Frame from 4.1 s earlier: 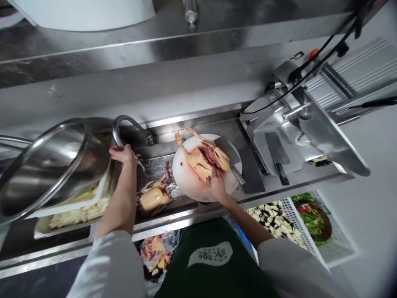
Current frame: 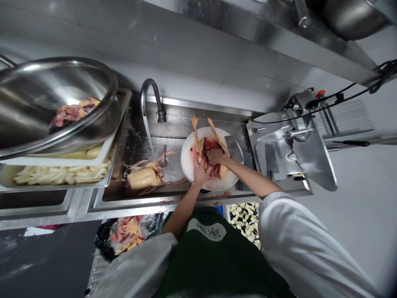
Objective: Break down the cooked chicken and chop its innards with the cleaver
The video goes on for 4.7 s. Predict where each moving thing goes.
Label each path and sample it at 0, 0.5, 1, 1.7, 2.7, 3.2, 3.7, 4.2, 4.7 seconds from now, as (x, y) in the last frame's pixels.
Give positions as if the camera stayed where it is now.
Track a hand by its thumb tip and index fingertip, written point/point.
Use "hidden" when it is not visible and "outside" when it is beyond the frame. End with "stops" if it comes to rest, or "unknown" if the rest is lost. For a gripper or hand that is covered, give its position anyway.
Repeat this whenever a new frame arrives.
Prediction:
clump of dark red innards: hidden hidden hidden (213, 170) (193, 167) hidden hidden hidden hidden
left hand: (210, 166)/(206, 155) (211, 166)/(207, 157) (209, 166)/(206, 158) (208, 165)/(206, 155) (178, 163)/(192, 159) unknown

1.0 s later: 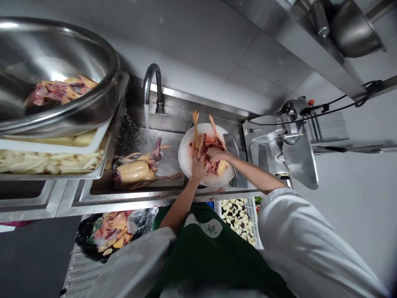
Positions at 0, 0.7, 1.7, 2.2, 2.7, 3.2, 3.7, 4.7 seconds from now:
clump of dark red innards: hidden (213, 166) (199, 161) hidden hidden hidden hidden hidden
left hand: (208, 162)/(206, 154) (207, 161)/(206, 151) (181, 157)/(194, 154) unknown
right hand: (212, 160)/(213, 161) (214, 172)/(211, 171) (198, 166)/(192, 156) (137, 206)/(126, 209) (226, 161)/(222, 160) (213, 170)/(212, 161) (212, 165)/(209, 162) (234, 167)/(233, 167)

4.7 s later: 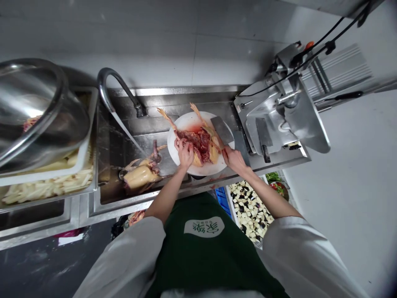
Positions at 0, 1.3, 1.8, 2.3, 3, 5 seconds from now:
left hand: (191, 145)/(193, 146) (166, 164)/(171, 165) (119, 238)/(120, 246) (130, 214)/(129, 215) (196, 148)/(186, 141) (192, 151)/(180, 139)
right hand: (223, 151)/(223, 151) (167, 174)/(164, 173) (208, 155)/(206, 150) (228, 151)/(230, 145) (206, 159)/(219, 147) (210, 150)/(211, 149)

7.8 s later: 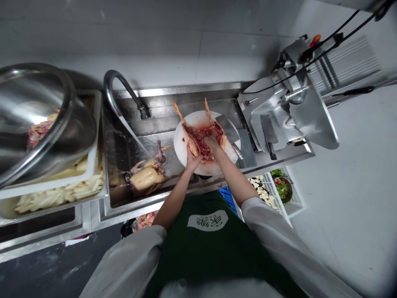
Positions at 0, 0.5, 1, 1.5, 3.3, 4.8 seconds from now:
left hand: (206, 154)/(191, 140) (205, 155)/(192, 141) (206, 154)/(192, 140) (205, 154)/(192, 139) (201, 152)/(190, 141) (189, 157)/(184, 153)

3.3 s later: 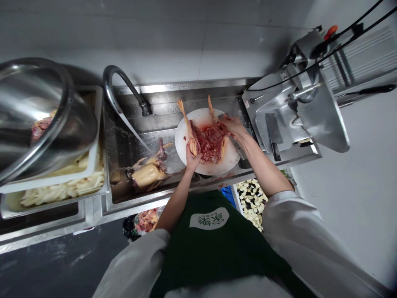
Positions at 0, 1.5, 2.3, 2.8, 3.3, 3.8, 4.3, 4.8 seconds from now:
small red innard scraps: hidden (183, 159) (193, 175) (133, 223) hidden hidden hidden hidden
left hand: (202, 152)/(191, 140) (190, 157)/(184, 152) (191, 169)/(193, 169) (130, 216)/(129, 226) (125, 234)/(122, 238) (211, 150)/(215, 148) (220, 143)/(218, 140) (221, 147)/(217, 140)

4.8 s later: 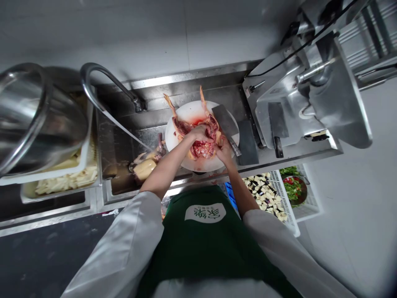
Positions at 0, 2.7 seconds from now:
left hand: (211, 143)/(209, 135) (208, 134)/(209, 129)

